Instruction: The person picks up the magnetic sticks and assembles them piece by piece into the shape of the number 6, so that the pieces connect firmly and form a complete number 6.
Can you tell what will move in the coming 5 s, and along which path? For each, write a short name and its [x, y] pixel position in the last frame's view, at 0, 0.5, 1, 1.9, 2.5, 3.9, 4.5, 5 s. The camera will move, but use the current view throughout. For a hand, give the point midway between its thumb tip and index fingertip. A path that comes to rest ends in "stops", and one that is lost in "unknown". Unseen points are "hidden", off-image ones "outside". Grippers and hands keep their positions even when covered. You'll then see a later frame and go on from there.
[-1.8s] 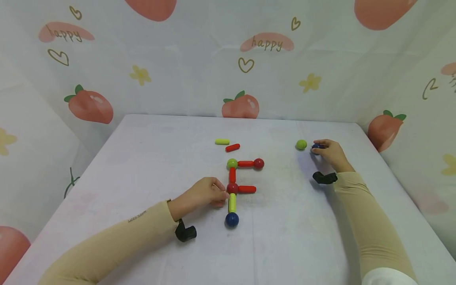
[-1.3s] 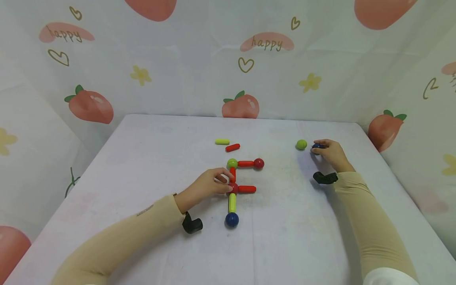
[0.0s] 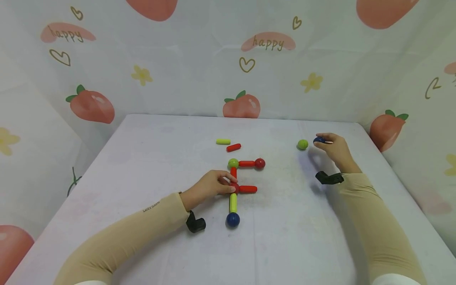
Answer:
dark blue magnetic ball: [318, 142] [305, 137] [279, 158] [264, 187] stops
right hand: [315, 138] [301, 134] [275, 157] [259, 188] [257, 189] [258, 185] [250, 151] [240, 132]

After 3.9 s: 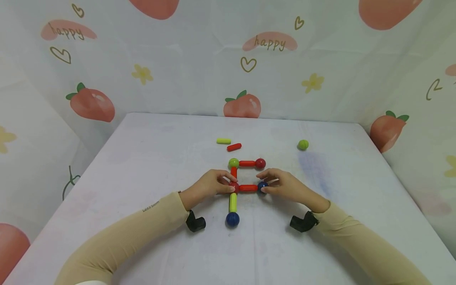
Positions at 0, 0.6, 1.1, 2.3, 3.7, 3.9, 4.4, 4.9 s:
red magnetic stick: [234, 147] [234, 147] [234, 147] [235, 146] [247, 143] [252, 155] [257, 187] [253, 217]
right hand: [258, 185] [251, 150] [241, 132] [233, 148] [246, 146] [251, 157] [255, 190] [252, 220]

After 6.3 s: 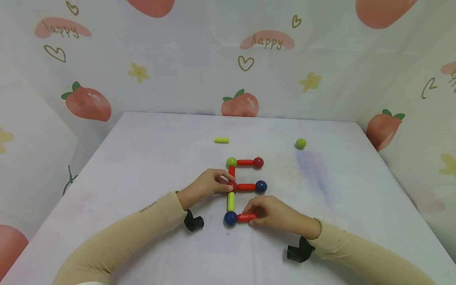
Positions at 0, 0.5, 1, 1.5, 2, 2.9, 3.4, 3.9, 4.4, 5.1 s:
right hand: [245, 222] [248, 223] [248, 223] [247, 222] [248, 201] [238, 122] [226, 115] [223, 127] [220, 139] [224, 140]

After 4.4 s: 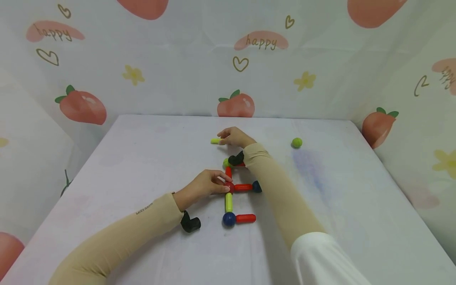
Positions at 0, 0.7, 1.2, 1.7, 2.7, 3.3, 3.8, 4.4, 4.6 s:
yellow-green magnetic stick: [218, 142] [220, 141] [224, 131] [234, 131] [262, 165] [266, 184] [264, 201] [261, 204] [260, 202]
right hand: [216, 140] [220, 141] [223, 133] [234, 133] [258, 164] [265, 184] [263, 202] [259, 205] [258, 205]

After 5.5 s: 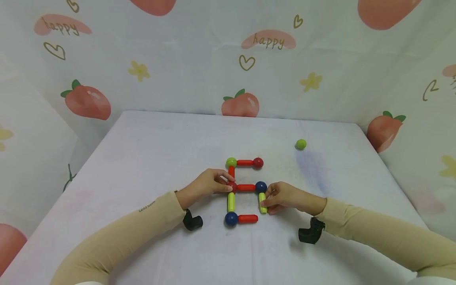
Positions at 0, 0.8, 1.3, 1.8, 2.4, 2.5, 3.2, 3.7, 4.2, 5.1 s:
left hand: [231, 187] [231, 187] [232, 184] [243, 218] [242, 223] stops
right hand: [261, 203] [261, 203] [260, 203] [261, 203] [260, 203] [260, 203] [261, 203] [270, 180] [291, 138] [298, 144]

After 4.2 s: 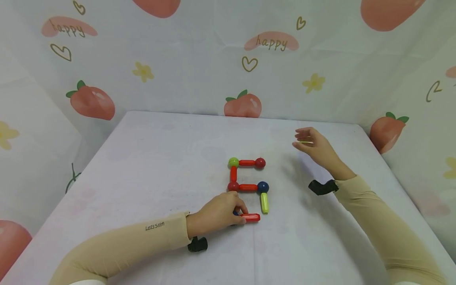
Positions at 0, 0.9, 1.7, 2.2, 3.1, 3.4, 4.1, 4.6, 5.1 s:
lime green magnetic ball: [303, 145] [303, 145] [299, 143] [288, 154] [273, 199] [271, 212] [267, 217] stops
right hand: [294, 138] [300, 144] [295, 142] [284, 155] [269, 202] [268, 214] [266, 220] [269, 214] [264, 203]

